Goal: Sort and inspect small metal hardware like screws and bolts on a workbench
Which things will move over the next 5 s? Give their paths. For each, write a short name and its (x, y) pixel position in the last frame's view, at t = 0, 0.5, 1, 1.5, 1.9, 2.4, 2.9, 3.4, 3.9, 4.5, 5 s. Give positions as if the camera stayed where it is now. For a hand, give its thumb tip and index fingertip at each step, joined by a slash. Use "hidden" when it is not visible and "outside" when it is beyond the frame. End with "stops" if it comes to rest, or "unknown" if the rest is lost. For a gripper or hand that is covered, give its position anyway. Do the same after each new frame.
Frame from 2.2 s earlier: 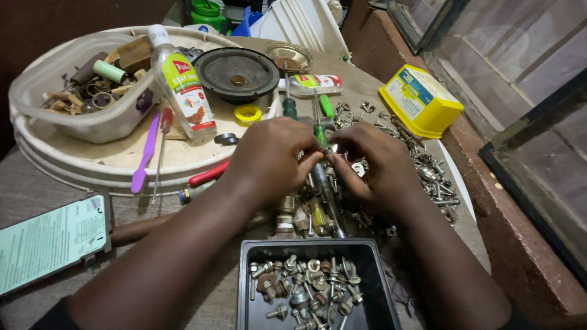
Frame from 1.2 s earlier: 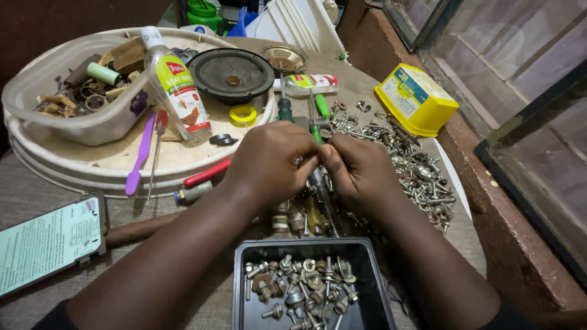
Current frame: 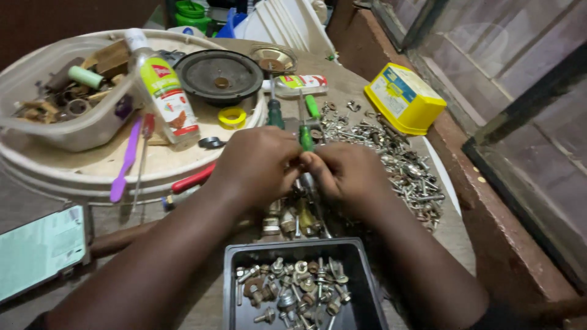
small silver bolt: hidden hidden hidden hidden hidden hidden hidden hidden (315, 129) (315, 143) (320, 144)
small silver nut: hidden hidden hidden hidden hidden hidden hidden hidden (320, 133) (321, 142) (324, 145)
left hand: (297, 167)/(291, 163) (289, 166)/(285, 163) (290, 168)/(286, 165) (293, 183)/(298, 175) (294, 181)/(298, 175) (301, 170)/(300, 166) (300, 173)/(303, 170) (302, 164)/(305, 162) (313, 140)/(310, 125) (311, 149)/(314, 134) (319, 152)/(319, 140)
right hand: (307, 155)/(321, 171) (305, 168)/(301, 157) (307, 170)/(300, 155) (374, 118)/(372, 113) (408, 116)/(414, 115) (393, 121)/(393, 114) (336, 138)/(335, 126) (346, 131)/(344, 116) (322, 143)/(325, 126) (316, 154)/(321, 135) (322, 151)/(328, 137)

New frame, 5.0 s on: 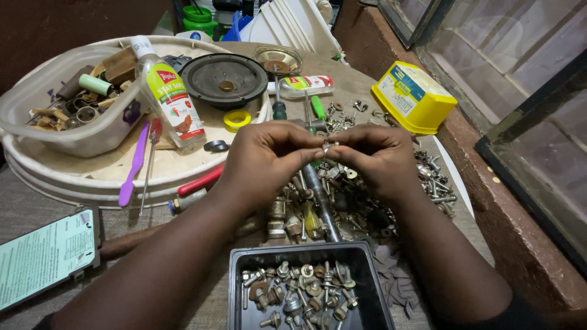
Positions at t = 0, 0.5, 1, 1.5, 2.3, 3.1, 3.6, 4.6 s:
left hand: (324, 154)/(324, 141) (316, 148)/(315, 139) (316, 151)/(317, 141) (311, 154)/(319, 151) (311, 149)/(316, 142) (317, 156)/(322, 151) (314, 151)/(318, 146) (319, 157)/(323, 154)
right hand: (327, 153)/(333, 138) (349, 132)/(330, 139) (331, 145)/(327, 136) (331, 143)/(320, 147) (330, 149)/(324, 155) (339, 143)/(329, 166) (331, 155)/(330, 132) (338, 143)/(326, 159)

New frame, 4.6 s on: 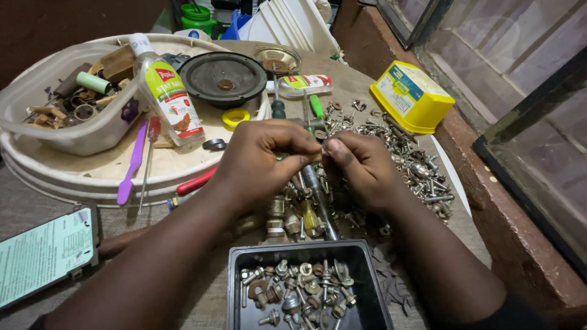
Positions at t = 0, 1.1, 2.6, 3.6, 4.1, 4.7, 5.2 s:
left hand: (318, 156)/(321, 152) (318, 153)/(320, 148) (318, 155)/(321, 150) (318, 149)/(321, 142) (319, 152)/(325, 146) (308, 142)/(312, 135) (317, 146)/(323, 135)
right hand: (336, 142)/(325, 158) (335, 143)/(333, 167) (328, 155)/(326, 148) (325, 151)/(326, 145) (330, 153)/(325, 159) (331, 146)/(325, 145) (329, 159)/(326, 157)

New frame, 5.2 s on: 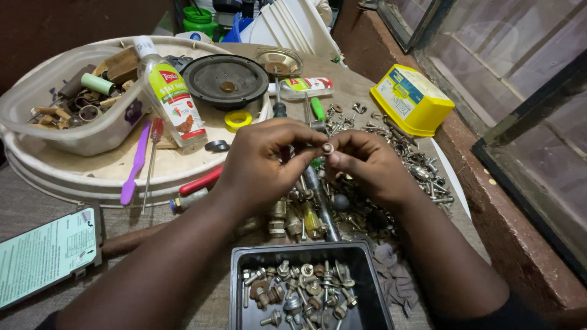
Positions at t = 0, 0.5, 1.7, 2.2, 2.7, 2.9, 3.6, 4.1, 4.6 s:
small silver bolt: (327, 148) (328, 147) (320, 182) hidden hidden hidden (324, 177) stops
left hand: (318, 148)/(325, 137) (327, 152)/(333, 132) (320, 181)/(306, 191) (317, 192)/(319, 181) (318, 186)/(322, 171) (320, 182)/(320, 170) (320, 182)/(320, 175) stops
right hand: (330, 161)/(327, 159) (329, 155)/(327, 149) (323, 209)/(321, 208) (363, 131)/(365, 130) (365, 156)/(351, 136) (365, 152)/(352, 134) (387, 127)/(382, 116) (382, 146)/(373, 139) (373, 162)/(363, 145)

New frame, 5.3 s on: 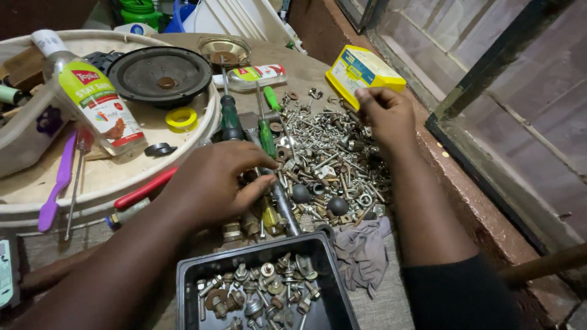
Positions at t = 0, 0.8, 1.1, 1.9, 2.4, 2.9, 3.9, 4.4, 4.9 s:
small silver bolt: (276, 168) (275, 165) (270, 159) (257, 142) (260, 145) (261, 146) hidden hidden hidden
left hand: (272, 180)/(275, 169) (269, 172)/(272, 164) (262, 160)/(265, 154) (255, 148)/(258, 134) (261, 153)/(261, 140) (262, 156)/(261, 143) (263, 162)/(265, 145) stops
right hand: (359, 93)/(360, 94) (327, 108)/(328, 102) (320, 103)/(315, 103) (349, 102)/(349, 89) (342, 126)/(336, 117) (360, 102)/(352, 90) (333, 133)/(326, 120) (330, 149)/(317, 129) (325, 135)/(322, 122)

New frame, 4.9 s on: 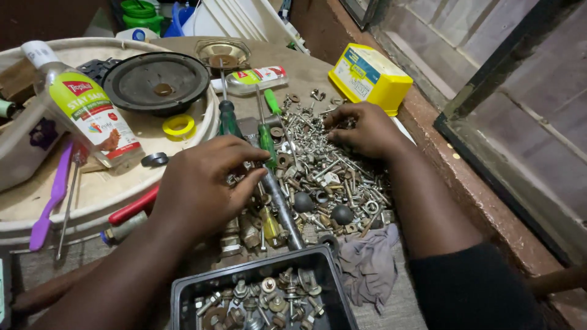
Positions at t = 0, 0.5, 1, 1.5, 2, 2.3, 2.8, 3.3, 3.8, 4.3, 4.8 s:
silver flanged nut: hidden hidden hidden hidden hidden hidden hidden hidden (361, 230) (314, 160) (287, 153)
left hand: (265, 172)/(269, 157) (266, 174)/(270, 159) (272, 186)/(282, 166) (281, 209)/(290, 186) (282, 207)/(285, 190) (282, 204)/(286, 189) (285, 199)/(287, 190) (282, 197)/(287, 188) (275, 198)/(288, 186) (250, 168)/(269, 170) (277, 161)/(282, 137)
right hand: (329, 139)/(326, 125) (351, 114)/(349, 103) (435, 102)/(433, 94) (425, 193)/(412, 180) (416, 208)/(411, 201) (363, 239)/(370, 218) (376, 246)/(370, 220) (372, 262)/(369, 214) (364, 240)/(362, 227) (321, 154)/(310, 143) (288, 136)/(289, 135)

